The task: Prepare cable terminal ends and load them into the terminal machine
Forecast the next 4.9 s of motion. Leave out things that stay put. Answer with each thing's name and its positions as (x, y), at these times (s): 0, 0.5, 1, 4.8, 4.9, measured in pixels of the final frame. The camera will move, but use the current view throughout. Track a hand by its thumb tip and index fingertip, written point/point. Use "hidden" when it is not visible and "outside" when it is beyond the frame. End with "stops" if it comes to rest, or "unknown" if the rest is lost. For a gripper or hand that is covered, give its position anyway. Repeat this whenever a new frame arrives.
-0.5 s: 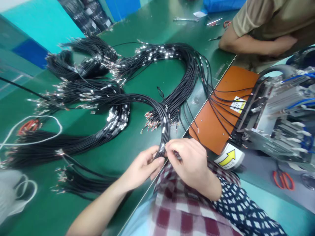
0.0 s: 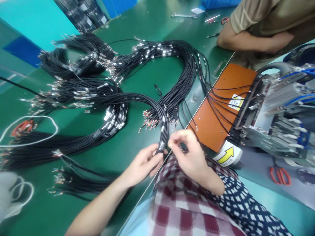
taped bundle of black cables: (162, 144) (164, 145) (174, 142) hidden hidden
left hand: (164, 154)/(165, 155) (154, 151)/(165, 158) (166, 152)/(164, 150) (217, 141)/(209, 141) (219, 140)/(212, 140)
right hand: (171, 144)/(171, 141) (167, 141)/(163, 141) (170, 140)/(168, 140) unknown

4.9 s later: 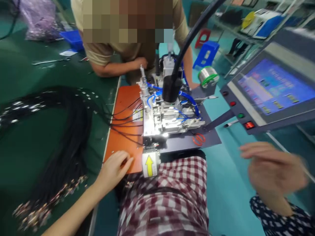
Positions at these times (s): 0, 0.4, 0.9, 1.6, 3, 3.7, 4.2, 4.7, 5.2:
single black cable: hidden (104, 167) (103, 168) (116, 138) (111, 136) stops
single black cable: hidden hidden hidden hidden hidden (63, 104) outside (31, 142) (90, 159)
left hand: (131, 159)/(128, 164) (137, 155)/(142, 144) (136, 155)/(142, 147) (120, 141)/(122, 143) (92, 150)/(92, 138) (75, 101)/(71, 103) outside (26, 156)/(40, 147) (124, 199)/(127, 197)
right hand: (230, 158)/(224, 155) (166, 146)/(163, 147) (156, 140)/(158, 148) (155, 140)/(158, 148) (157, 140)/(157, 148) (157, 141)/(157, 147) (138, 155)/(137, 152) (63, 99)/(62, 105) (75, 105)/(77, 104)

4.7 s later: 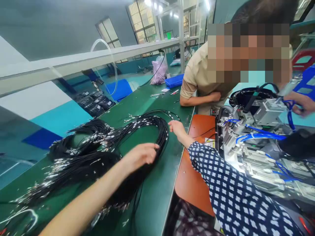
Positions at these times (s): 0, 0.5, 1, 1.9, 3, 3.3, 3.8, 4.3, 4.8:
single black cable: (158, 147) (173, 172) (174, 167) (182, 187) (176, 185) (176, 186) (169, 177) (174, 185) (176, 185)
left hand: (157, 155)/(159, 150) outside (208, 191)/(216, 189) (222, 198)/(228, 192) (198, 189)/(205, 180) (198, 188)/(205, 180) (198, 187)/(205, 178) (200, 188)/(207, 180) (200, 184)/(205, 174)
right hand: (169, 122)/(167, 126) (172, 127)/(172, 126) (253, 200)/(249, 201) (239, 191)/(234, 198) (236, 192)/(234, 200) (243, 207)/(238, 214) outside outside outside

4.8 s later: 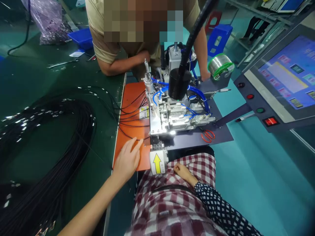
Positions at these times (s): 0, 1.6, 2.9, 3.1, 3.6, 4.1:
single black cable: (108, 165) (108, 172) (112, 168) (112, 167) (111, 163) (110, 166)
left hand: (137, 149)/(142, 139) (127, 187)/(132, 186) (154, 177)/(153, 185) (157, 175)/(160, 172) (156, 167)/(158, 170) (154, 164)/(154, 167)
right hand: (173, 168)/(175, 170) (200, 223)/(193, 233) (160, 172)/(159, 174) (160, 168)/(159, 173) (161, 164)/(161, 171) (156, 163)/(156, 163)

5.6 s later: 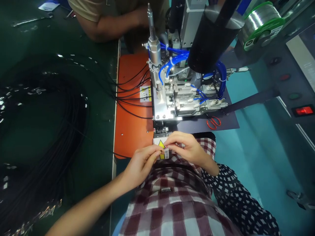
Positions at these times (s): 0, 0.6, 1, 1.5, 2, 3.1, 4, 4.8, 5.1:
single black cable: (114, 153) (114, 155) (115, 157) (114, 154) (115, 154) (117, 156) (114, 143) stops
left hand: (159, 152)/(163, 156) (160, 153)/(163, 153) (159, 153)/(161, 152) (158, 152)/(159, 153) (158, 152)/(158, 154) (161, 153)/(164, 150) (161, 135)/(159, 141) (161, 138)/(159, 144) (161, 140)/(160, 144)
right hand: (169, 145)/(164, 147) (169, 147)/(169, 150) (172, 149)/(169, 153) (170, 152)/(166, 151) (170, 146)/(168, 146) (165, 147)/(168, 150) (166, 138)/(164, 136) (167, 146)/(162, 145) (166, 140)/(166, 141)

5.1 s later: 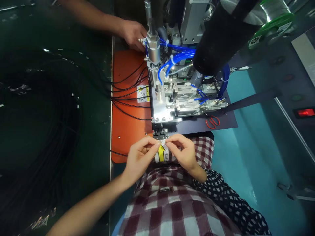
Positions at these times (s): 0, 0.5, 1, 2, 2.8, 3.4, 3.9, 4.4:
single black cable: (111, 151) (112, 149) (112, 150) (112, 150) (114, 148) (116, 138) stops
left hand: (161, 144)/(160, 148) (161, 143)/(160, 146) (161, 142)/(159, 146) (163, 143)/(161, 146) (166, 147)/(165, 148) (158, 135)/(164, 131) stops
right hand: (166, 143)/(166, 144) (161, 147)/(163, 152) (163, 146)/(163, 150) (164, 143)/(162, 143) (170, 142)/(171, 147) (169, 129)/(169, 132) stops

